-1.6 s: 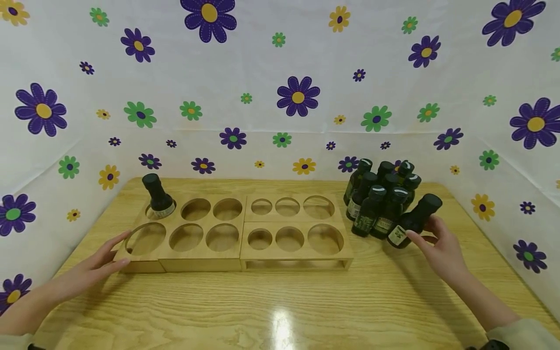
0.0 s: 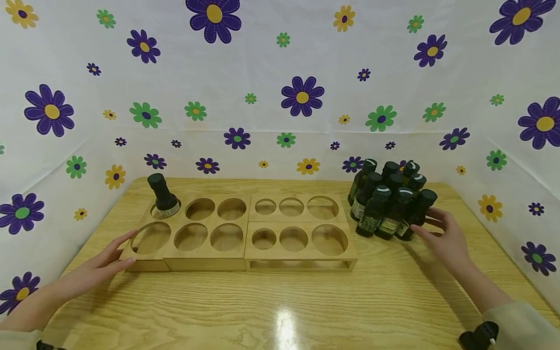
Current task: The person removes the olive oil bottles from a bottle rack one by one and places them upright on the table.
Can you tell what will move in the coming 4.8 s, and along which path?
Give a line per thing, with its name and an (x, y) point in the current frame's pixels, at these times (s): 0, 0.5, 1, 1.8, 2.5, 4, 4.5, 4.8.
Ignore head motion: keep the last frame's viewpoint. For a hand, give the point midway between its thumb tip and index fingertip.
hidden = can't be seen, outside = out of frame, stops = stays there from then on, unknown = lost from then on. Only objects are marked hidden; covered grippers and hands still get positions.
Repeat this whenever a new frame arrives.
right hand: (418, 214) (406, 222) (337, 215) (253, 189) (210, 185) (178, 196) (172, 197) (169, 199)

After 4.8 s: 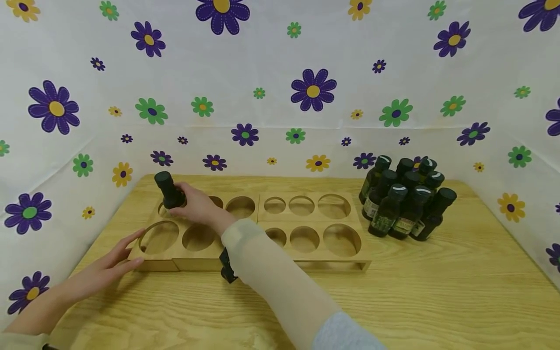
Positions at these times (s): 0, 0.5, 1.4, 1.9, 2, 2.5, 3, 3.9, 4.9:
dark green olive oil bottle: (171, 194) (171, 195) (166, 189) (180, 175) (188, 176) (230, 178) (277, 183) (366, 208) (423, 238)
right hand: (176, 197) (177, 198) (172, 187) (186, 175) (194, 175) (235, 178) (279, 184) (365, 209) (420, 235)

